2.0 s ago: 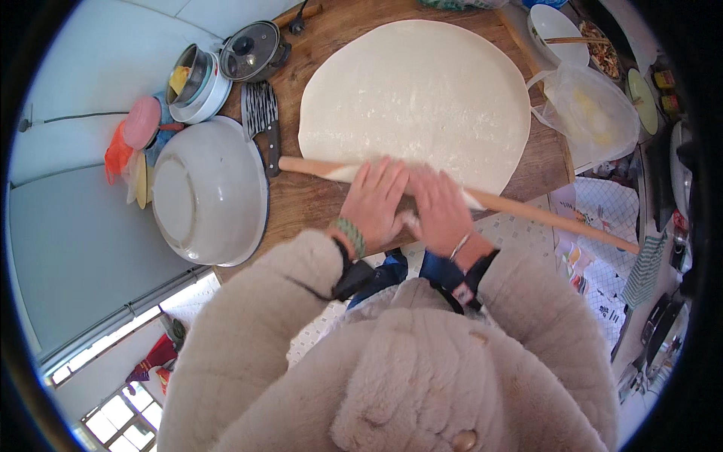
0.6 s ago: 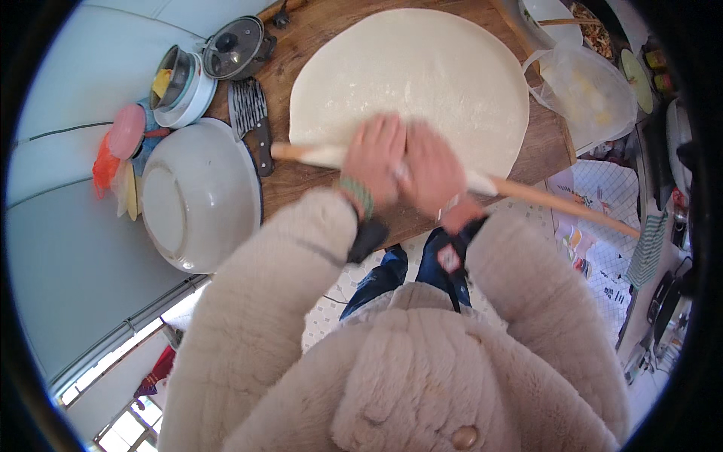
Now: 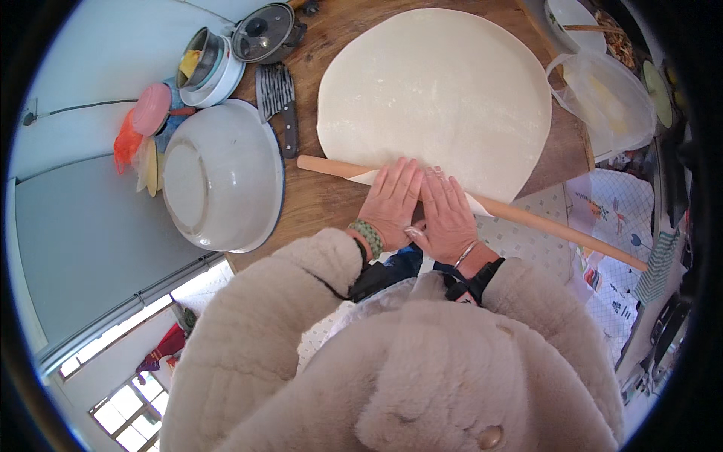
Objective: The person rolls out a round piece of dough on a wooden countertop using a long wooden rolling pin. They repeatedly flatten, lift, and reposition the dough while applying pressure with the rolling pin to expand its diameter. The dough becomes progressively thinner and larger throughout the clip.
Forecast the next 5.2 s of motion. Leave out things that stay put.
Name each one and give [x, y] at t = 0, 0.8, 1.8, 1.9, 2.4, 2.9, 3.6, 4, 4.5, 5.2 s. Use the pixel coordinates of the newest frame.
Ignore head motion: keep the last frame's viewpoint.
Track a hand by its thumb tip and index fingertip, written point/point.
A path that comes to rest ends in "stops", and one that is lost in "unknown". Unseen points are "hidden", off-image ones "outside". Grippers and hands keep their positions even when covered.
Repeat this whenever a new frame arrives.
pale dough sheet: [434, 96] [437, 82] [466, 93] [470, 127] [475, 127] [497, 104] [505, 138] [516, 115] [522, 86] [492, 166]
long wooden rolling pin: [531, 220] [557, 197] [591, 211] [592, 244] [573, 209] [663, 225] [613, 249] [622, 218] [625, 198] [612, 258]
clear plastic bag of yellow flour: [606, 102] [606, 102] [606, 102] [606, 102] [615, 99] [622, 105] stops
left hand: [423, 208]/[422, 162] [426, 144]/[426, 107] [451, 148]/[447, 110] [462, 188]/[464, 146] [470, 183]/[485, 141] [508, 135]/[513, 96] [506, 155]/[500, 123] [506, 116]/[508, 94] [522, 77]/[514, 66] [457, 143]/[457, 110]
right hand: [409, 209]/[423, 163] [424, 140]/[444, 105] [482, 162]/[498, 143] [488, 198]/[502, 177] [554, 67]/[552, 61] [559, 100]/[555, 76] [523, 190]/[543, 159] [531, 131]/[542, 126] [531, 86]/[540, 91] [520, 196]/[537, 172]

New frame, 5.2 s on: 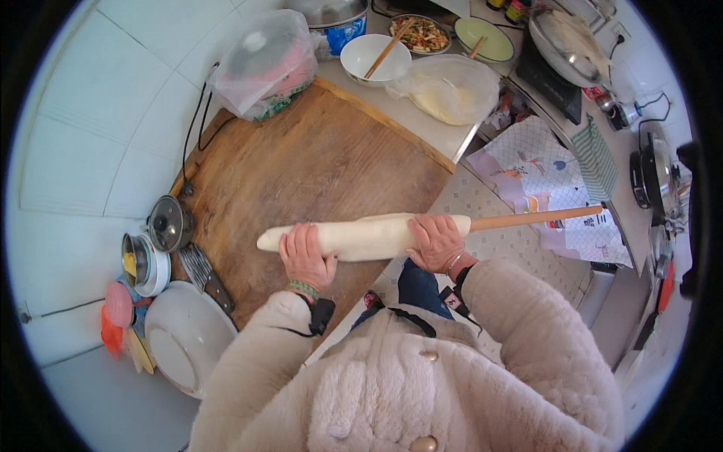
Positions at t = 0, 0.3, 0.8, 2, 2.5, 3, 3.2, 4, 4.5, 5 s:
pale dough sheet: [366, 237] [359, 187] [357, 152] [354, 179] [364, 263] [359, 207] [350, 168] [357, 244] [343, 189] [334, 164]
long wooden rolling pin: [520, 219] [511, 166] [504, 146] [498, 156] [512, 221] [509, 178] [501, 147] [505, 201] [484, 150] [477, 133]
left hand: [332, 238]/[316, 216] [324, 183]/[311, 164] [348, 143]/[333, 142] [332, 187]/[315, 162] [338, 242]/[321, 240] [300, 213]/[283, 194] [307, 156]/[289, 138] [357, 237]/[334, 227] [345, 182]/[327, 159] [336, 151]/[325, 154]
right hand: [406, 241]/[407, 213] [396, 177]/[404, 168] [368, 146]/[377, 139] [392, 180]/[395, 150] [390, 246]/[402, 225] [440, 169]/[441, 160] [417, 131]/[423, 117] [385, 230]/[397, 211] [360, 178]/[362, 162] [349, 150]/[358, 145]

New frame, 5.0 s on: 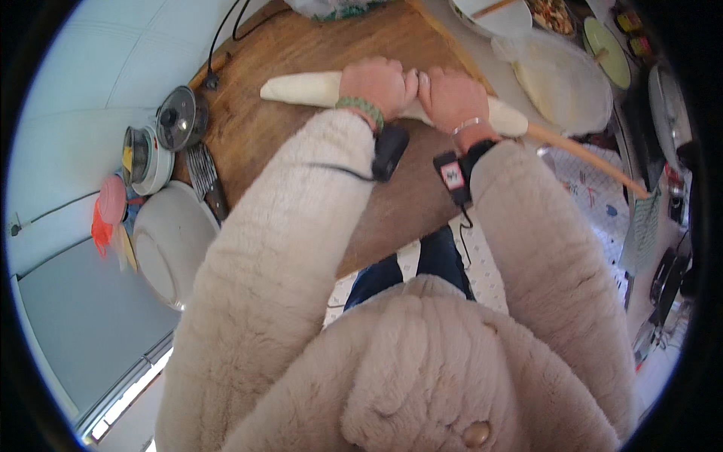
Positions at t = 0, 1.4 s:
left hand: [405, 84]/[390, 82] [349, 80]/[332, 81]
right hand: [421, 89]/[433, 88] [470, 93]/[476, 96]

